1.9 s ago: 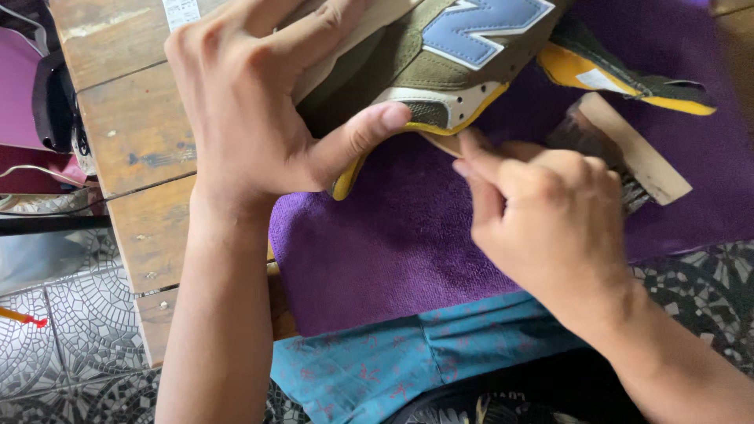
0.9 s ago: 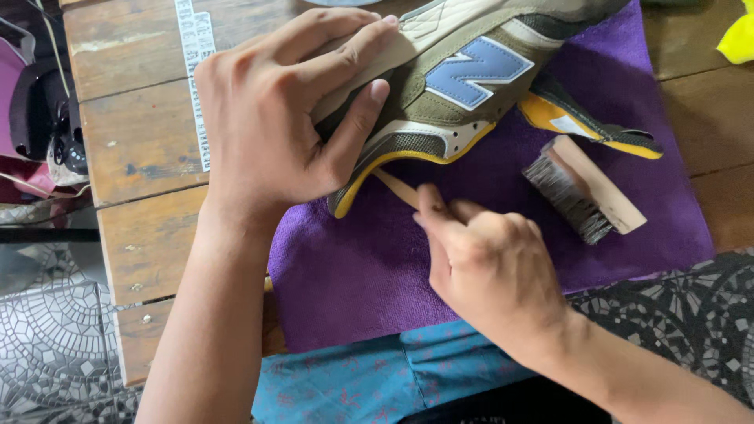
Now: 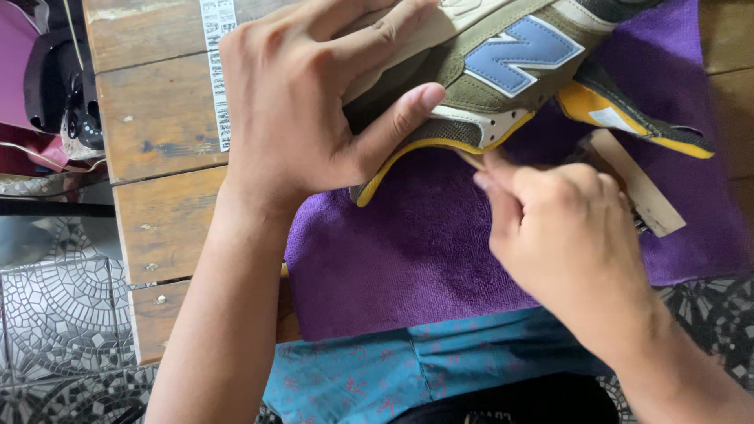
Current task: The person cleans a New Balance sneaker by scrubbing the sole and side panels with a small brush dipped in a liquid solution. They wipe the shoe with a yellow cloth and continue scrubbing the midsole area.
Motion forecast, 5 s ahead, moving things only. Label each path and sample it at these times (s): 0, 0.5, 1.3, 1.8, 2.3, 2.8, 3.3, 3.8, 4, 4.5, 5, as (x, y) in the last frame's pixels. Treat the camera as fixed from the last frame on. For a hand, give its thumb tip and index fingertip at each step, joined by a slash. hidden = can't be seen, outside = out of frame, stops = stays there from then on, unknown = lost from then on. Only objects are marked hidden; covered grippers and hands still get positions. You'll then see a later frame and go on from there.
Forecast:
olive green New Balance sneaker: (475, 64) (474, 62) (475, 58) (473, 65) (471, 65) (473, 62) (468, 34) (470, 35) (474, 22) (470, 38) (474, 36)
wooden toothbrush: (481, 165) (494, 155) (442, 175) (429, 178) (432, 171) (507, 139) (469, 154) (438, 178) (498, 124) (450, 156) (471, 168)
left hand: (445, 84)/(434, 8) (437, 73)/(430, 14) (417, 50)/(438, 0) (416, 56)/outside (413, 55)/(429, 9) (463, 172)/(428, 20) (457, 95)/(425, 10) (468, 123)/(438, 6) (469, 114)/outside (465, 119)/(442, 3) (467, 121)/(443, 4)
right hand: (478, 186)/(487, 191) (486, 182)/(482, 166) (444, 188)/(456, 173) (440, 184)/(459, 172) (435, 183)/(451, 166) (481, 158)/(510, 168) (474, 160)/(493, 158) (440, 194)/(457, 170) (490, 148)/(501, 148) (451, 178)/(464, 161) (470, 187)/(483, 167)

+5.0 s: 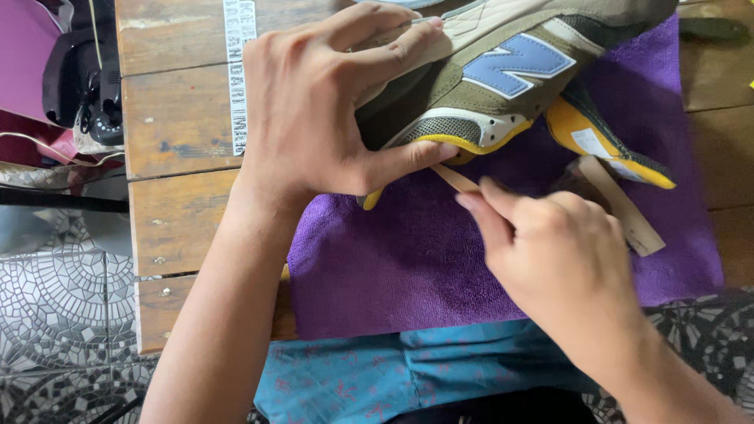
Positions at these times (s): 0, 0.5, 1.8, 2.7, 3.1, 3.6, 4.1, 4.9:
wooden toothbrush: (469, 187) (520, 186) (525, 186) (529, 181) (529, 182) (524, 181) (509, 170) (541, 204)
left hand: (465, 146)/(449, 45) (468, 153)/(449, 46) (467, 152)/(450, 40) (467, 155)/(448, 39) (464, 154)/(446, 42) (464, 157)/(447, 35) stops
right hand: (468, 205)/(480, 187) (519, 201)/(532, 182) (522, 201)/(536, 182) (526, 198)/(538, 181) (522, 199)/(537, 186) (523, 195)/(538, 192) (514, 188)/(529, 191) (555, 228)/(558, 206)

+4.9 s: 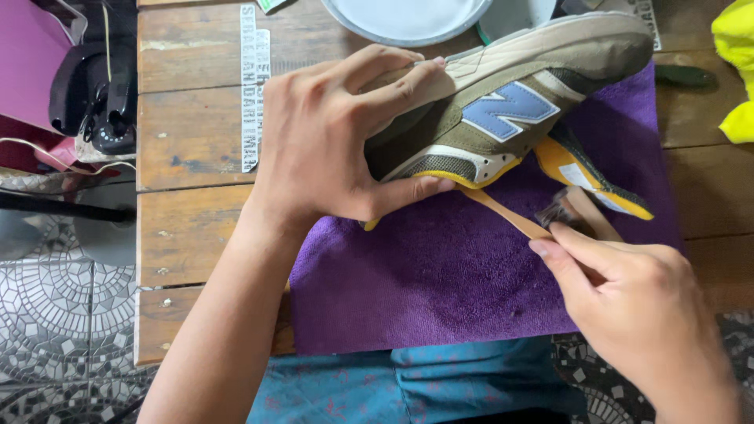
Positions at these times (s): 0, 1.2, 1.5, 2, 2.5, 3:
wooden toothbrush: (533, 231) outside outside outside outside outside
left hand: (461, 185)/(451, 72) (437, 186)/(444, 66) (440, 183)/(440, 64) stops
right hand: (545, 254)/(548, 233) outside outside outside outside outside

